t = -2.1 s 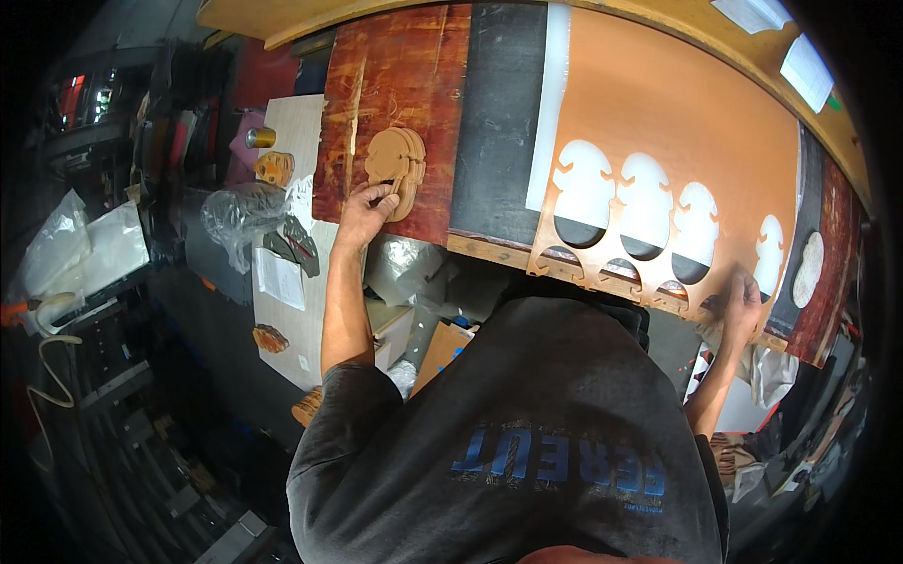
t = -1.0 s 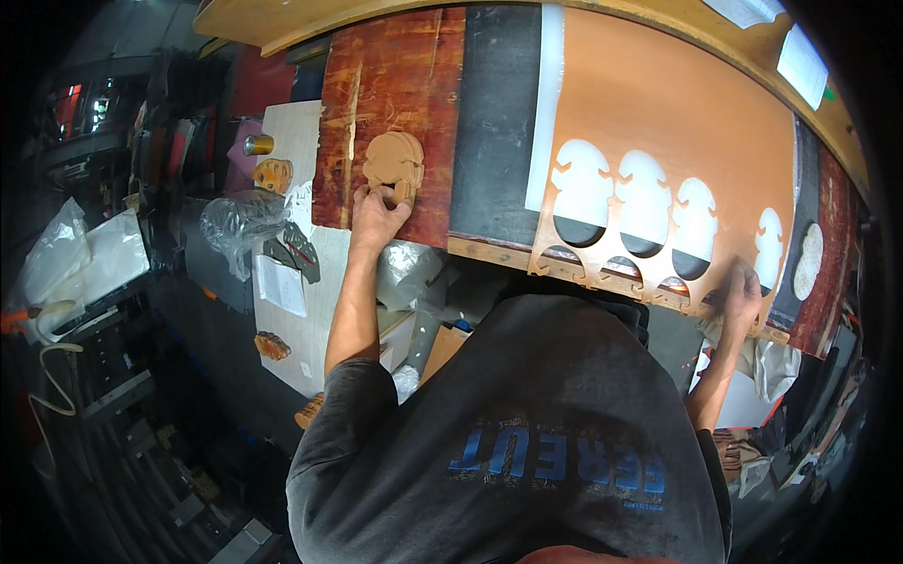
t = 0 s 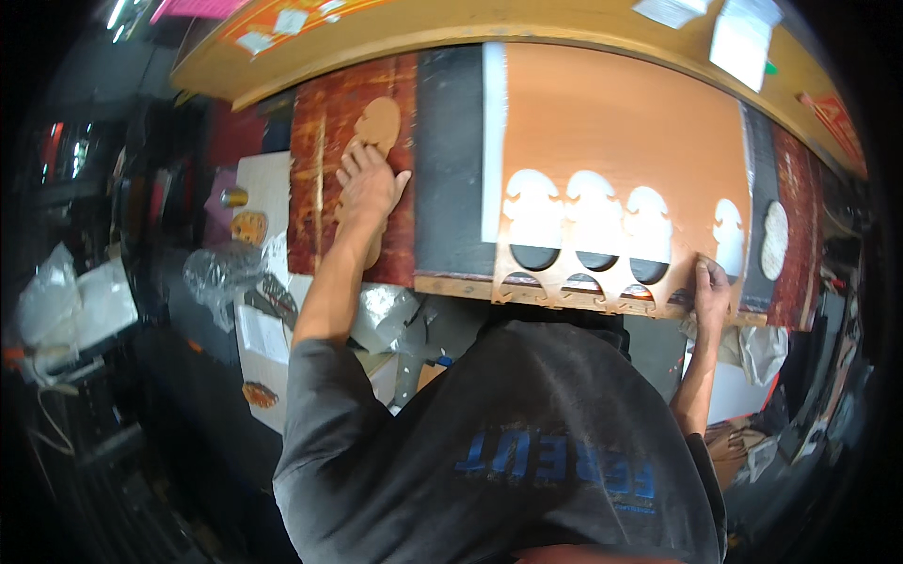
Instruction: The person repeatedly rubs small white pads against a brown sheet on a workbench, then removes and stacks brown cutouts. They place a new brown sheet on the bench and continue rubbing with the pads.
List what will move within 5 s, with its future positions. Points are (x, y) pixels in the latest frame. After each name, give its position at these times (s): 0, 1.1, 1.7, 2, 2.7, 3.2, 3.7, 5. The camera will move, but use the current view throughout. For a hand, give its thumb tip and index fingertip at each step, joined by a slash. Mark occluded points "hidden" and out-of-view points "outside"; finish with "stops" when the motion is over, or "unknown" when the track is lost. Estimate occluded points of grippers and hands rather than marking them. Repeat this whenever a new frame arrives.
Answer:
white perforated cutting die: (775, 240) (775, 240) (767, 225) (706, 198) (567, 161) (562, 160) (542, 149) (542, 149)
large brown leather sheet: (621, 158) (651, 180) (646, 171) (639, 150) (639, 150) (639, 150) (637, 187) (595, 256)
red and black sliding press table: (593, 169) (593, 169) (593, 169) (593, 169) (593, 169) (605, 177) (593, 182) (578, 231)
left hand: (400, 169)/(363, 145) (476, 265)/(475, 273) (486, 246)/(479, 249) (482, 229)/(478, 229) (545, 220)/(527, 178) (545, 214)/(526, 166) (496, 227)/(491, 223) (479, 252)/(472, 253)
right hand: (704, 264)/(703, 260) (739, 277)/(740, 272) (759, 219)/(774, 201) (696, 198)/(712, 167) (569, 137)/(590, 116) (576, 140)/(588, 119) (765, 192)/(779, 190) (663, 266)/(668, 260)

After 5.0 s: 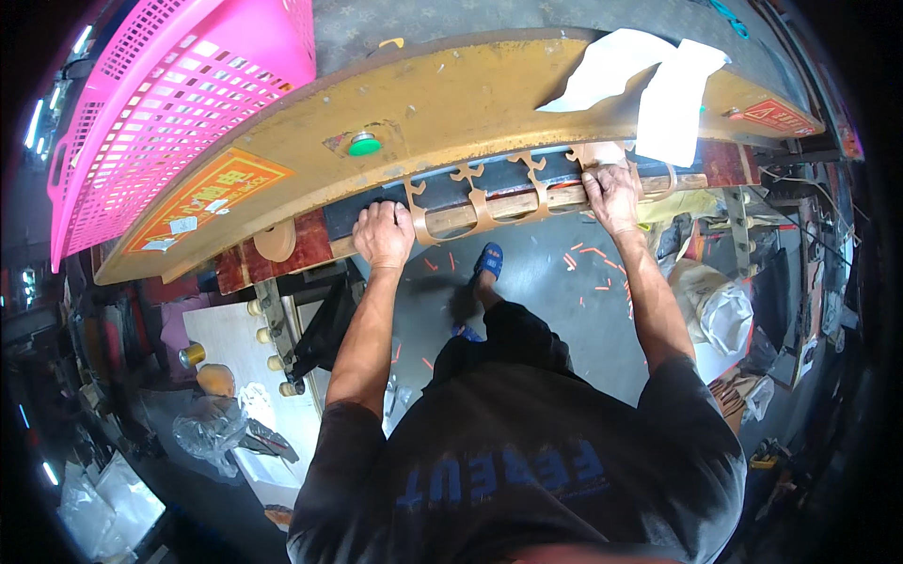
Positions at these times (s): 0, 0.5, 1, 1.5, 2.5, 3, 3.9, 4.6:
white perforated cutting die: (441, 100) (441, 100) (454, 194) (533, 229) hidden hidden (559, 174) (557, 123)
large brown leather sheet: (515, 176) (526, 164) (554, 212) (554, 212) (526, 166) (539, 160) (544, 205) (539, 150)
red and black sliding press table: (501, 190) (505, 194) (526, 219) (533, 233) (505, 176) (508, 175) (518, 228) (512, 188)
left hand: (400, 207)/(393, 212) (401, 226)/(397, 231) (440, 279)/(424, 258) (456, 327)/(441, 307) (413, 190)/(407, 190) (412, 191)/(405, 190) (577, 328)/(562, 301) (552, 238)/(534, 207)
right hand: (588, 175)/(593, 171) (587, 187)/(594, 182) (442, 245)/(442, 205) (522, 275)/(521, 250) (642, 118)/(649, 107) (558, 166)/(559, 165) (558, 214)/(559, 181) (591, 137)/(609, 115)

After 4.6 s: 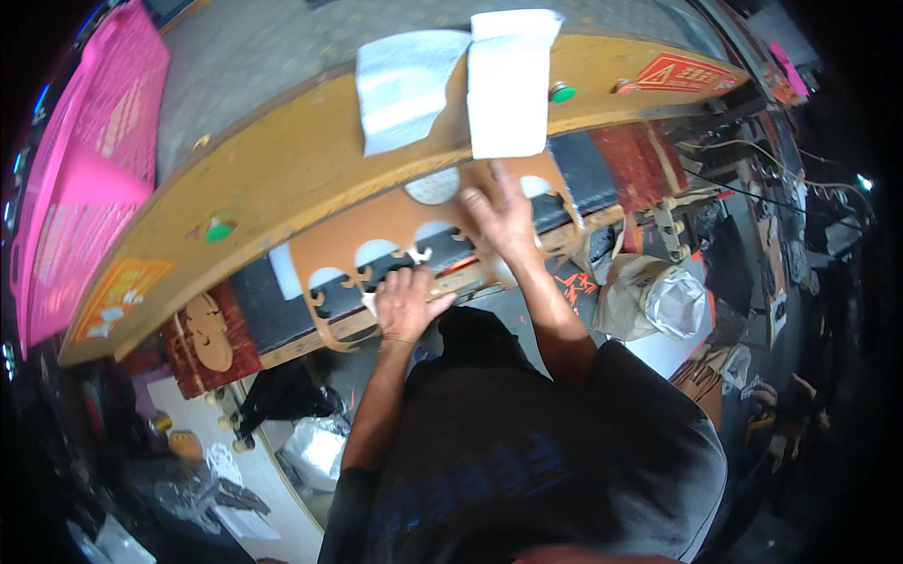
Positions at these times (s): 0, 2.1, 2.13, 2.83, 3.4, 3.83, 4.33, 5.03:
white perforated cutting die: (433, 183) (507, 213) (506, 211) (494, 195) (485, 183) (494, 204) (485, 187) hidden
large brown leather sheet: (416, 219) (432, 252) (432, 252) (424, 202) (421, 236) (421, 236) (421, 236) (376, 224)
red and black sliding press table: (416, 240) (427, 270) (426, 268) (416, 230) (414, 258) (421, 263) (419, 254) (390, 222)
left hand: (450, 299)/(426, 272) (485, 353)/(456, 340) (484, 350)/(454, 337) (439, 264)/(409, 250) (471, 316)/(433, 306) (478, 342)/(445, 329) (470, 321)/(437, 309) (426, 245)/(394, 230)
right hand: (471, 192)/(494, 159) (496, 254)/(499, 228) (495, 251)/(498, 225) (483, 189)/(499, 163) (472, 221)/(494, 181) (481, 245)/(499, 209) (472, 227)/(494, 184) (508, 189)/(511, 179)

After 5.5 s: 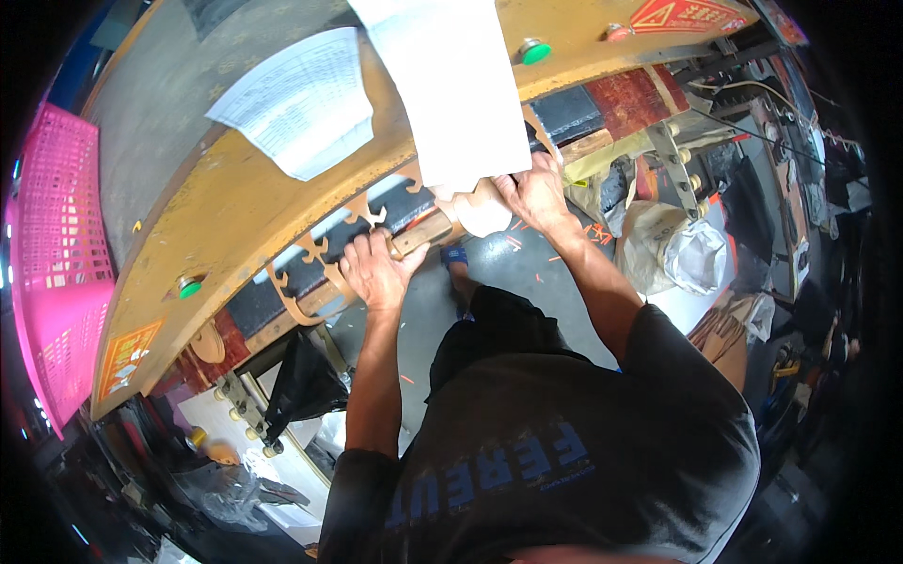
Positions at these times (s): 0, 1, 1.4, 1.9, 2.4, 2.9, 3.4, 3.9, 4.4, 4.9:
white perforated cutting die: hidden (577, 224) (591, 199) (526, 156) (523, 136) (524, 141) (525, 145) (526, 148) (541, 211) (470, 225)
large brown leather sheet: (388, 204) (437, 264) (437, 264) (437, 264) (430, 232) (418, 208) (416, 208) (427, 266) (456, 292) (456, 292)
red and black sliding press table: (402, 209) (435, 265) (440, 270) (441, 263) (437, 252) (424, 230) (425, 233) (430, 288) (451, 311) (455, 300)
left hand: (423, 249)/(387, 235) (505, 380)/(474, 371) (503, 383)/(482, 378) (490, 369)/(479, 377) (462, 331)/(454, 341) (415, 266)/(407, 277) (422, 280)/(415, 290) (490, 387)/(488, 381) (487, 386)/(481, 388) (486, 394)/(482, 394)
right hand: (498, 175)/(505, 166) (583, 246)/(584, 210) (594, 215)/(593, 190) (526, 197)/(525, 168) (553, 147)/(569, 110) (538, 174)/(534, 145) (529, 211)/(531, 209) (524, 186)/(550, 143) (559, 244)/(551, 186) (512, 240)/(488, 192)

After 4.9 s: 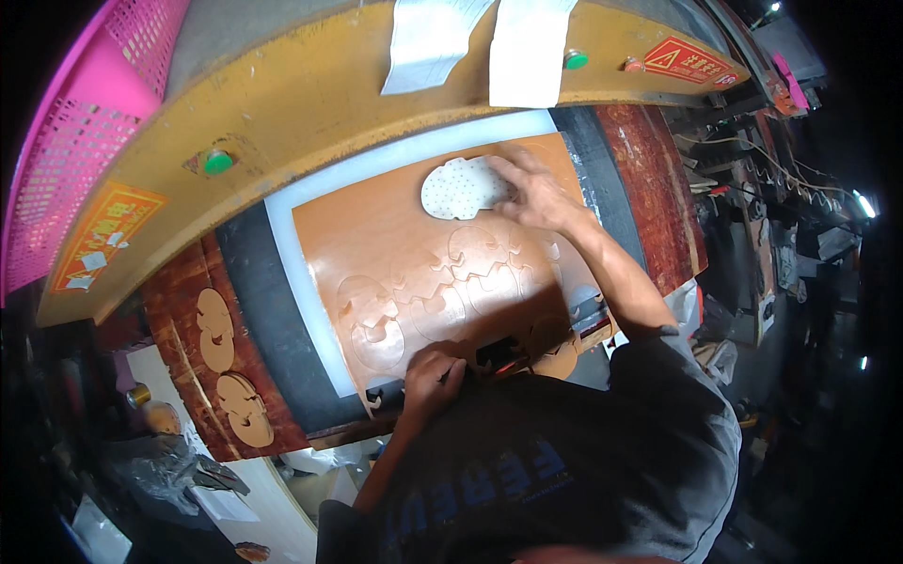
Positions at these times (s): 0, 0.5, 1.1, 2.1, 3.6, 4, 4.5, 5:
white perforated cutting die: (468, 188) hidden hidden (433, 164) hidden hidden (355, 261) (355, 261)
large brown leather sheet: (444, 251) (413, 179) (431, 192) (408, 226) (448, 265) (445, 258) (447, 274) (478, 364)
red and black sliding press table: (444, 254) (414, 205) (422, 217) (407, 234) (436, 275) (441, 267) (443, 280) (453, 328)
left hand: (462, 361)/(457, 363) (423, 265)/(414, 257) (425, 247)/(413, 266) (409, 304)/(406, 310) (435, 331)/(427, 329) (438, 330)/(427, 332) (378, 390)/(373, 382) (389, 418)/(394, 427)
right hand: (504, 206)/(489, 159) (530, 99)/(557, 58) (524, 207)/(525, 196) (473, 180)/(435, 148) (533, 245)/(531, 230) (533, 287)/(540, 263) (551, 325)/(560, 293) (459, 410)/(441, 378)

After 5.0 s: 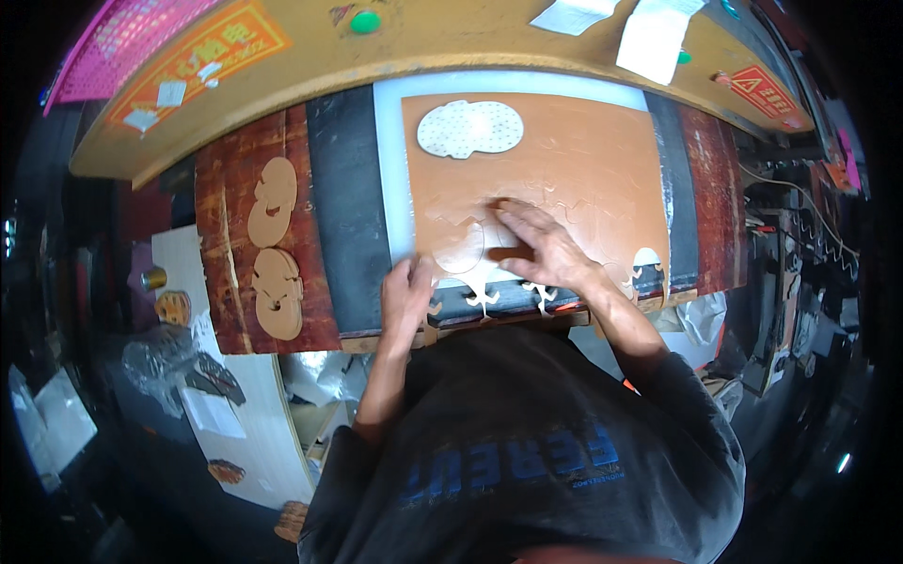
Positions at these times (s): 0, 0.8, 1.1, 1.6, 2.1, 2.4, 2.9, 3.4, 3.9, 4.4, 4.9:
white perforated cutting die: (470, 128) (543, 109) (687, 188) (694, 212) stops
large brown leather sheet: (543, 190) (543, 190) (552, 193) (570, 186) (537, 205) (541, 201) (549, 207) stops
brown leather cutout: hidden hidden (476, 137) (476, 137) (517, 152) (625, 115) (406, 172) (386, 202) (411, 238) (505, 247) (458, 237)
left hand: (427, 259)/(426, 277) (417, 236)/(425, 242) (396, 141)/(408, 148) (424, 126)/(440, 131) (426, 132)/(418, 136) (433, 134)/(424, 139) (309, 203)/(298, 199) (287, 213)/(260, 208) (381, 223)/(395, 227) (410, 262)/(409, 261) (425, 237)/(439, 238)
right hand: (508, 262)/(500, 213) (536, 142)/(545, 92) (677, 196)/(693, 184) (496, 157)/(469, 118) (536, 154)/(532, 147) (641, 92)/(642, 79) (416, 139)/(416, 133) (386, 180)/(385, 176) (411, 204)/(410, 194) (522, 241)/(527, 213) (469, 304)/(457, 240)

